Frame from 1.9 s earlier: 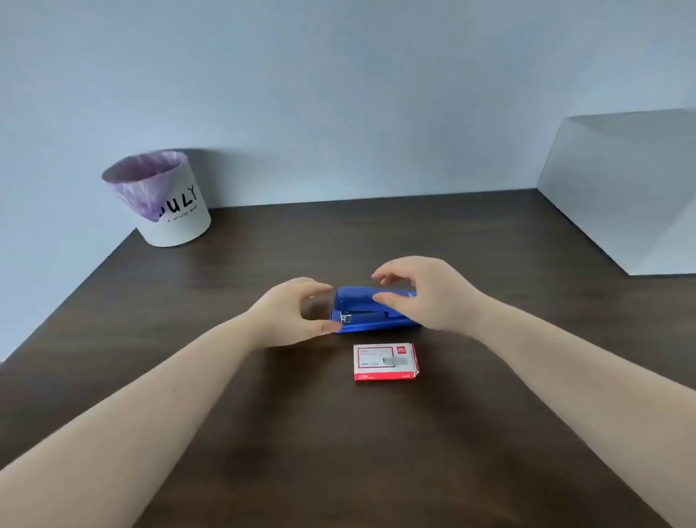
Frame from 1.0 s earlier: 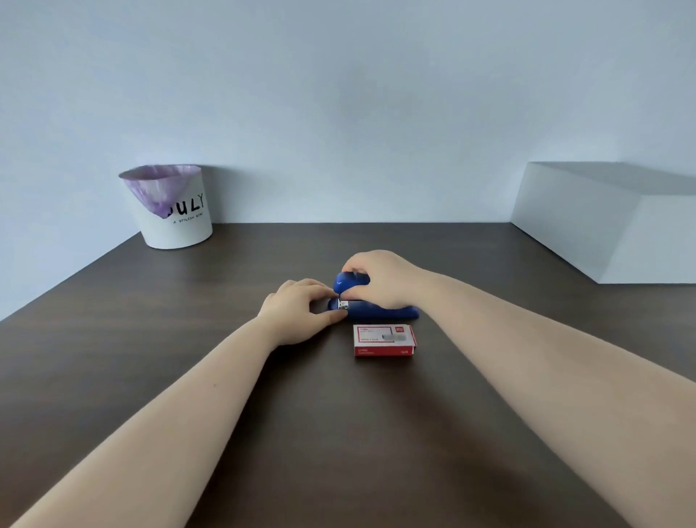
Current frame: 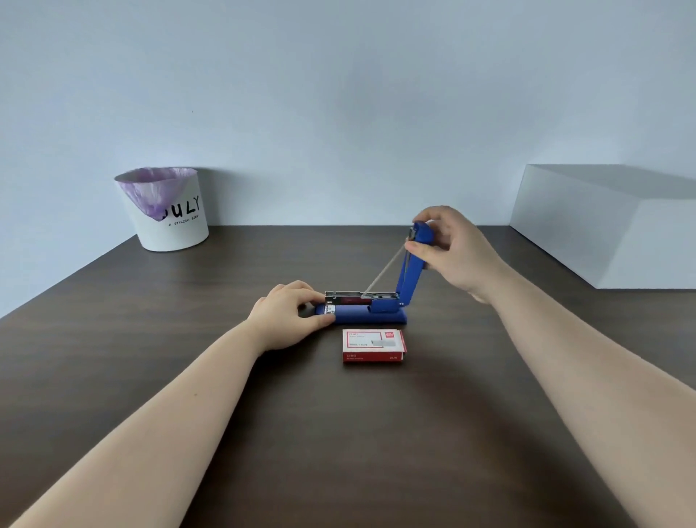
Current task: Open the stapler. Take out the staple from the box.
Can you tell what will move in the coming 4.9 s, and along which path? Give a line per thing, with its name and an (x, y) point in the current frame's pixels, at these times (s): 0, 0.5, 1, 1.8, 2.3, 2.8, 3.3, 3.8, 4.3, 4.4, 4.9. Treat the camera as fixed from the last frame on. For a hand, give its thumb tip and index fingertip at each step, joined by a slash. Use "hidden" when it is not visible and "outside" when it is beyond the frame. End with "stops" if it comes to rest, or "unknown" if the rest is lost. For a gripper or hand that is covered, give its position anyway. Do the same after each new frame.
red and white staple box: (374, 345) (374, 345) (374, 345) (368, 335) (356, 313) (349, 332) (349, 331) (349, 338) (354, 343) (355, 344) (361, 348)
small silver staple strip: hidden hidden hidden hidden hidden (393, 342) (391, 343) (395, 300) (396, 315) (391, 318) (397, 301)
left hand: (334, 313)/(327, 300) (329, 318)/(323, 305) (323, 307)/(316, 282) (365, 352)/(359, 321) (353, 327)/(350, 297) (345, 348)/(342, 318) (346, 347)/(345, 317) (345, 354)/(342, 325) (351, 362)/(347, 330) (353, 363)/(348, 330) (361, 369)/(354, 333)
right hand: (408, 246)/(412, 226) (434, 286)/(440, 274) (409, 302)/(407, 281) (388, 348)/(385, 325) (404, 339)/(400, 315) (407, 346)/(398, 326) (397, 338)/(387, 336) (396, 306)/(399, 301) (398, 319)/(400, 319) (393, 323)/(394, 319) (399, 308)/(398, 303)

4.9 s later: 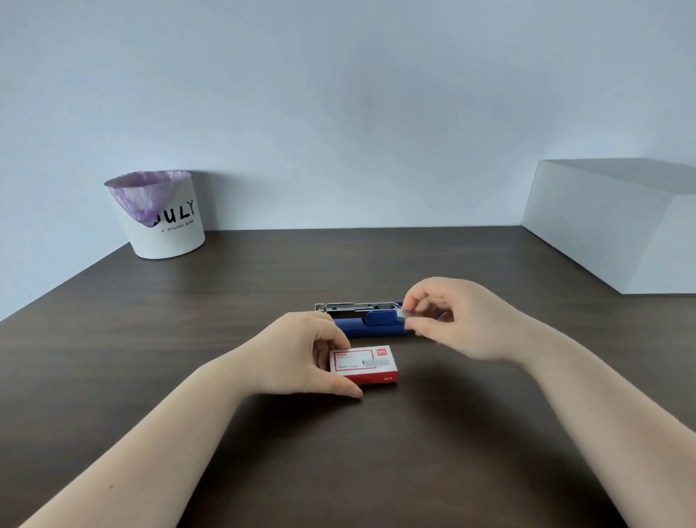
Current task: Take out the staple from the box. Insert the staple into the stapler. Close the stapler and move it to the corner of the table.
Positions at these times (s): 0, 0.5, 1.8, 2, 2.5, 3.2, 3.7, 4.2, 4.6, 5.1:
blue stapler: (363, 319) (363, 319) (363, 319) (363, 319) (363, 319) (363, 319) (360, 319) (358, 314) (359, 313) (396, 305)
small silver staple strip: (402, 314) (372, 290) (359, 306) hidden hidden hidden hidden hidden hidden hidden
left hand: (364, 391)/(356, 349) (306, 296)/(309, 300) (327, 333)/(323, 311) (327, 333)/(324, 312) (327, 332)/(323, 311) (326, 333)/(320, 312) (326, 333)/(321, 315) (326, 333)/(321, 316) (326, 333)/(319, 318) (335, 298)/(331, 288)
right hand: (405, 321)/(404, 316) (376, 287)/(370, 288) (360, 302)/(351, 296) (374, 289)/(367, 290) (376, 298)/(370, 310) (394, 315)/(393, 296) (419, 309)/(431, 282) (341, 304)/(326, 277) (375, 314)/(372, 301) (413, 312)/(423, 304)

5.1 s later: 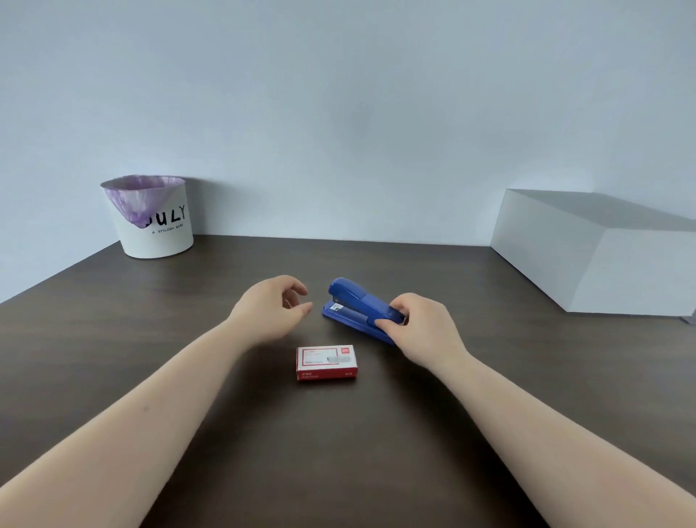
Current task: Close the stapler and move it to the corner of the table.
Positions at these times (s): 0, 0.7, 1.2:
blue stapler: (367, 312) (491, 275) (491, 254)
left hand: (310, 302)/(307, 293) (452, 275)/(449, 282) (460, 272)/(458, 281)
right hand: (379, 319)/(390, 312) (502, 284)/(512, 287) (500, 258)/(504, 255)

